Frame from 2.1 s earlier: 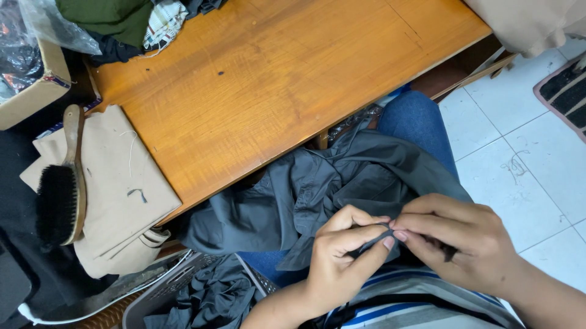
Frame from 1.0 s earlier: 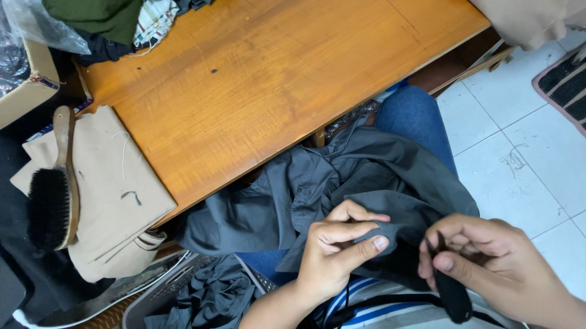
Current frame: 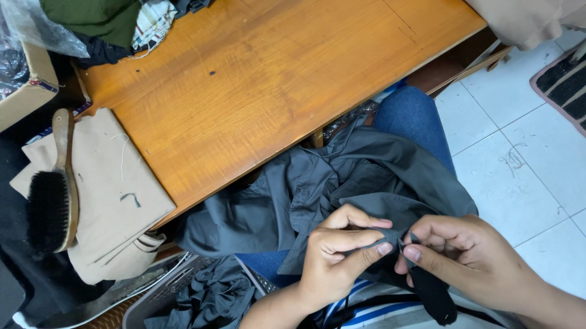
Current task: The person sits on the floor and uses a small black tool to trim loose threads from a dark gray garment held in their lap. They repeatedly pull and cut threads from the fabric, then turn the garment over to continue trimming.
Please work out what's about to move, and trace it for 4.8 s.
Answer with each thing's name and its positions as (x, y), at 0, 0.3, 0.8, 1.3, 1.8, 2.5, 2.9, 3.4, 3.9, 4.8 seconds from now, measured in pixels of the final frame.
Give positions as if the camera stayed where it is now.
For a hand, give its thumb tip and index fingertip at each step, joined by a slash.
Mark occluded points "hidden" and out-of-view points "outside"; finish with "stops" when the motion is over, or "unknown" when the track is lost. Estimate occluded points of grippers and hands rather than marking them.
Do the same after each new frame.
black thread snips: (428, 283) (425, 280) (431, 283) (441, 268) (449, 253) hidden hidden hidden (446, 233) (455, 254)
left hand: (386, 245)/(390, 238) (387, 245)/(390, 238) (388, 246)/(392, 239) (387, 246)/(387, 231) (382, 240)/(386, 225) (385, 243)/(389, 228) (387, 244)/(391, 227) (386, 244)/(391, 229) (390, 246)/(394, 234) (395, 243)/(399, 236)
right hand: (407, 250)/(402, 259) (408, 248)/(401, 255) (408, 248)/(402, 257) (427, 228)/(418, 235) (449, 258)/(415, 232) (407, 252)/(403, 230) (408, 250)/(403, 232) (414, 245)/(411, 224) (403, 255)/(402, 239) (402, 251)/(395, 224)

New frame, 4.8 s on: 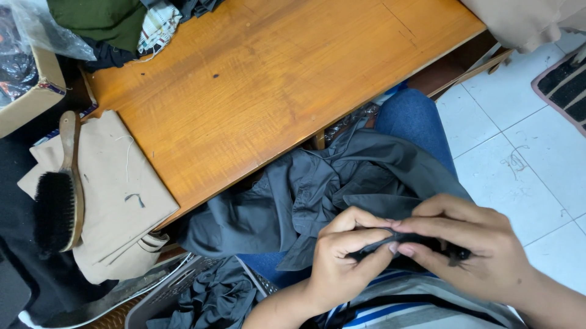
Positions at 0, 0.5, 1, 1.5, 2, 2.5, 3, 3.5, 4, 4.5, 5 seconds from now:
dark gray shirt: (334, 201) (333, 200) (337, 201) (336, 200) (335, 201) (334, 200) (335, 199) (339, 207) (338, 212) (349, 214) (347, 229)
black thread snips: (455, 251) (449, 246) (454, 250) (414, 256) (429, 203) (459, 194) (460, 193) (481, 204) (523, 240) (499, 194) (487, 279)
left hand: (396, 241)/(400, 234) (394, 240)/(396, 233) (395, 242)/(397, 233) (394, 237)/(399, 231) (391, 237)/(397, 230) (385, 230)/(382, 234) (386, 231)/(381, 236) (343, 193)/(348, 199) (367, 257)/(379, 225) (374, 251)/(393, 223) (395, 258)/(409, 228)
right hand: (403, 249)/(396, 222) (420, 230)/(419, 242) (405, 239)/(399, 227) (418, 240)/(406, 235) (402, 207)/(389, 168) (422, 192)/(418, 186) (422, 192)/(419, 186) (420, 209)/(443, 169) (479, 244)/(471, 236) (460, 196)/(466, 178) (438, 262)/(438, 233)

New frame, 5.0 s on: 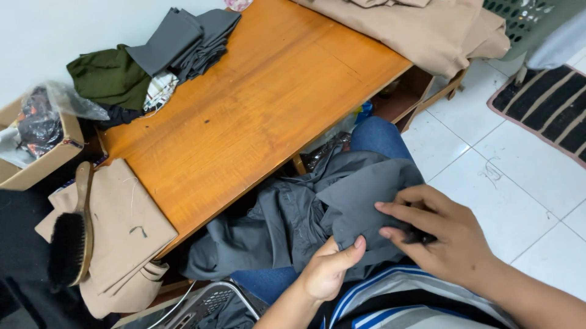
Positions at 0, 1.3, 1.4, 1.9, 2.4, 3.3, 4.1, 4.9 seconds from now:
dark gray shirt: (316, 219) (312, 213) (314, 214) (315, 214) (307, 214) (319, 209) (319, 201) (318, 202)
black thread snips: (421, 236) (410, 210) (422, 204) (423, 205) (401, 220) (423, 271) (398, 256) (397, 255)
left hand: (359, 240)/(371, 218) (365, 258)/(355, 259) (364, 257)/(355, 259) (366, 257)/(364, 258) (373, 243)/(363, 217) (353, 220)/(356, 211) (353, 223)/(360, 223) (353, 223)/(358, 222)
right hand: (386, 232)/(379, 206) (385, 201)/(378, 211) (398, 197)/(393, 207) (395, 199)/(391, 207) (379, 222)/(367, 215) (407, 219)/(403, 265) (383, 231)/(389, 258) (380, 231)/(388, 258)

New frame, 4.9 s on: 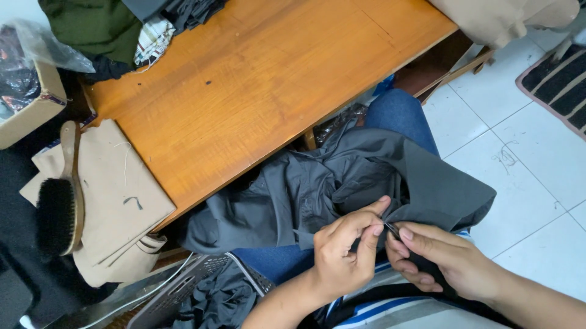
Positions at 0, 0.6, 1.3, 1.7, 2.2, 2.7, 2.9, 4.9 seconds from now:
dark gray shirt: (334, 192) (334, 191) (333, 191) (332, 191) (333, 197) (337, 203) (336, 205) (370, 212)
black thread snips: (417, 256) (419, 256) (418, 254) (419, 252) (529, 217) (489, 216) (458, 212) outside
left hand: (376, 224)/(381, 222) (376, 226)/(383, 224) (378, 224)/(384, 221) (378, 224)/(386, 223) (257, 172)/(275, 179) (366, 193)/(344, 221) (313, 175)/(305, 204) (174, 195)/(215, 166)
right hand: (399, 227)/(405, 257) (397, 226)/(407, 255) (399, 226)/(404, 255) (399, 226)/(407, 251) (543, 183)/(516, 209) (473, 202)/(487, 206) (429, 215)/(455, 214) (538, 219)/outside

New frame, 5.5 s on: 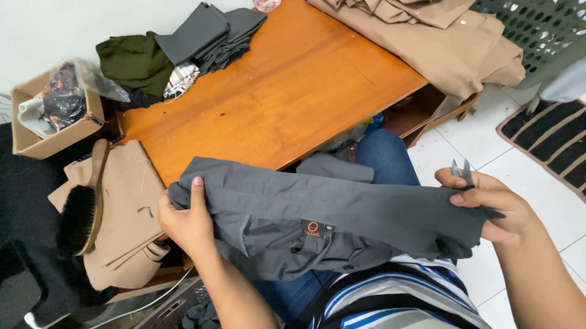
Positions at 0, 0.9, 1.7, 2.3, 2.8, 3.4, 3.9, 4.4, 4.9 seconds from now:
dark gray shirt: (320, 219) (309, 220) (312, 214) (308, 212) (306, 214) (306, 207) (317, 204) (314, 194) (312, 197)
black thread snips: (465, 183) (428, 200) (432, 200) (438, 184) (430, 190) (410, 190) (470, 162) (425, 214) (452, 185)
left hand: (195, 181)/(181, 190) (350, 202)/(323, 220) (338, 193)/(303, 161) (371, 202)/(366, 190) (366, 212)/(370, 205) (306, 189)/(305, 163) (301, 216)/(314, 202) (304, 208)/(324, 193) (317, 217)/(329, 188)
right hand: (452, 198)/(462, 188) (399, 199)/(423, 201) (412, 184)/(439, 188) (421, 168)/(449, 173) (406, 180)/(432, 188) (386, 190)/(410, 192) (431, 159)/(464, 165) (380, 224)/(420, 219) (433, 167)/(456, 188)

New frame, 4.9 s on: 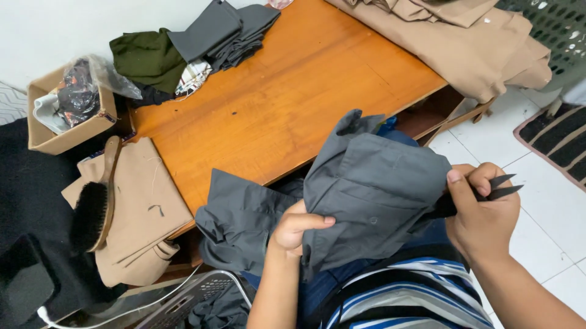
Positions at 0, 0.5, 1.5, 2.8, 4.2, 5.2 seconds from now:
dark gray shirt: (325, 201) (327, 208) (315, 220) stops
black thread snips: (476, 194) (469, 207) (441, 222) (429, 234) (465, 228) (436, 249)
left hand: (330, 222)/(342, 192) (319, 194)/(296, 169) (351, 233)/(331, 177) (395, 234)/(393, 233) (380, 242)/(377, 230) (384, 242)/(379, 232)
right hand: (456, 174)/(481, 197) (448, 187)/(477, 206) (421, 196)/(448, 206) (419, 207)/(447, 220) (480, 215)/(441, 222) (398, 248)/(403, 240)

